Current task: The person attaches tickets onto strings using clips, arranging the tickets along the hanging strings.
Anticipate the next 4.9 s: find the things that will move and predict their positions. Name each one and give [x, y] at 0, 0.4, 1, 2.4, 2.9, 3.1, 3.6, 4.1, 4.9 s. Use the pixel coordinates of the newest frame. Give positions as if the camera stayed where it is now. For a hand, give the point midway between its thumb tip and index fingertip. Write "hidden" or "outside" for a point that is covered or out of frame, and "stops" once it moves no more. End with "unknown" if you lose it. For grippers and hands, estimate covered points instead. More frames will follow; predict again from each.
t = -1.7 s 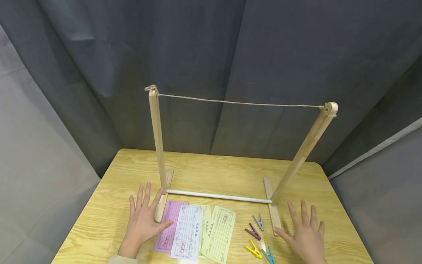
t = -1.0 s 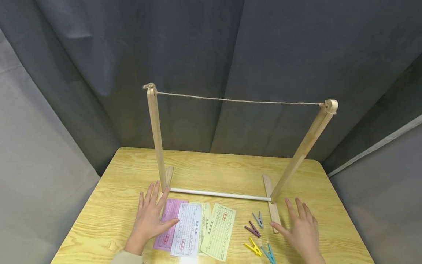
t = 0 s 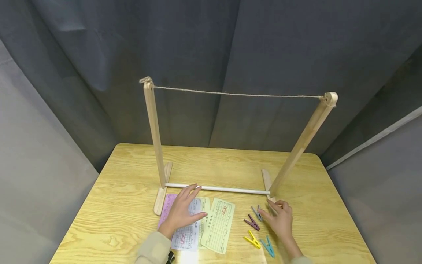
pale green ticket: [218, 226] [218, 226] [218, 226] [219, 226] [219, 222] [219, 221] [220, 218] [221, 212] [209, 196]
gray-blue clip: [257, 214] [257, 214] [256, 210] [265, 210] [266, 208] [266, 206] [267, 201] [268, 198] [265, 191]
left hand: [210, 198] [219, 200] [223, 199] [221, 201] [222, 199] [221, 198] [220, 197] [219, 196] [206, 182]
right hand: [268, 205] [265, 207] [262, 206] [266, 205] [267, 204] [268, 203] [269, 200] [270, 196] [269, 187]

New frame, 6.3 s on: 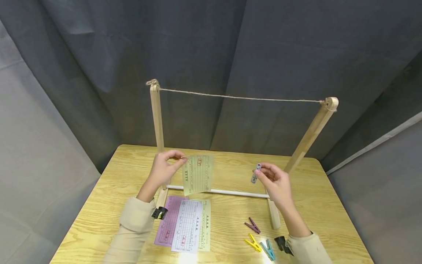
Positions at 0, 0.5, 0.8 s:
pale green ticket: [198, 174] [191, 161] [188, 154]
gray-blue clip: [256, 173] [248, 158] [245, 147]
left hand: [193, 158] [185, 145] [183, 138]
right hand: [261, 168] [253, 155] [251, 144]

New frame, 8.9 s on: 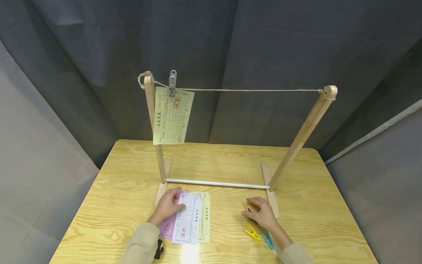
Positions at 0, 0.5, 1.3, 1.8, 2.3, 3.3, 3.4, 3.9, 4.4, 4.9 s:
white ticket: [188, 218] [188, 218] [188, 218] [187, 217] [184, 215] [185, 205] [185, 203] [188, 197] [191, 193] [195, 184]
purple clip: [251, 212] [251, 215] [253, 212] [253, 209] [254, 208] [254, 203] [254, 202] [254, 199] [255, 195] [255, 184]
left hand: [190, 195] [191, 196] [189, 201] [189, 196] [186, 197] [189, 191] [189, 191] [191, 185] [193, 182] [196, 172]
right hand: [249, 204] [250, 212] [252, 210] [254, 206] [254, 205] [255, 199] [255, 198] [256, 194] [257, 188] [258, 177]

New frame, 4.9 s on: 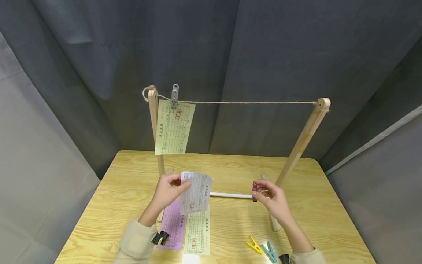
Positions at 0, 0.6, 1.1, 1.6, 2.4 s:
white ticket: [196, 193] [200, 178] [202, 163] [207, 151] [209, 135]
purple clip: [255, 191] [254, 171] [252, 151] [250, 134] [240, 102]
left hand: [196, 181] [198, 169] [199, 155] [204, 140] [206, 123]
right hand: [258, 186] [258, 167] [257, 148] [256, 132] [247, 98]

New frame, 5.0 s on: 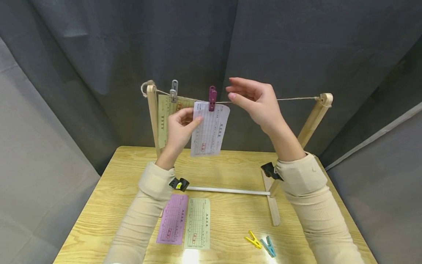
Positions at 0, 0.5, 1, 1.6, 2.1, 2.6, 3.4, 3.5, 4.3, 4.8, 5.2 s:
turquoise clip: [269, 246] [269, 246] [269, 246] [269, 246] [269, 246] [269, 246] [269, 246] [269, 246] [275, 238] [276, 233] [276, 231]
left hand: [206, 115] [196, 123] [192, 136] [190, 158] [189, 171] [192, 182] [195, 194] [195, 194] [196, 196] [199, 198] [198, 200]
right hand: [235, 90] [241, 113] [249, 132] [258, 151] [258, 169] [259, 188] [267, 223] [268, 226] [276, 232] [275, 229] [275, 224]

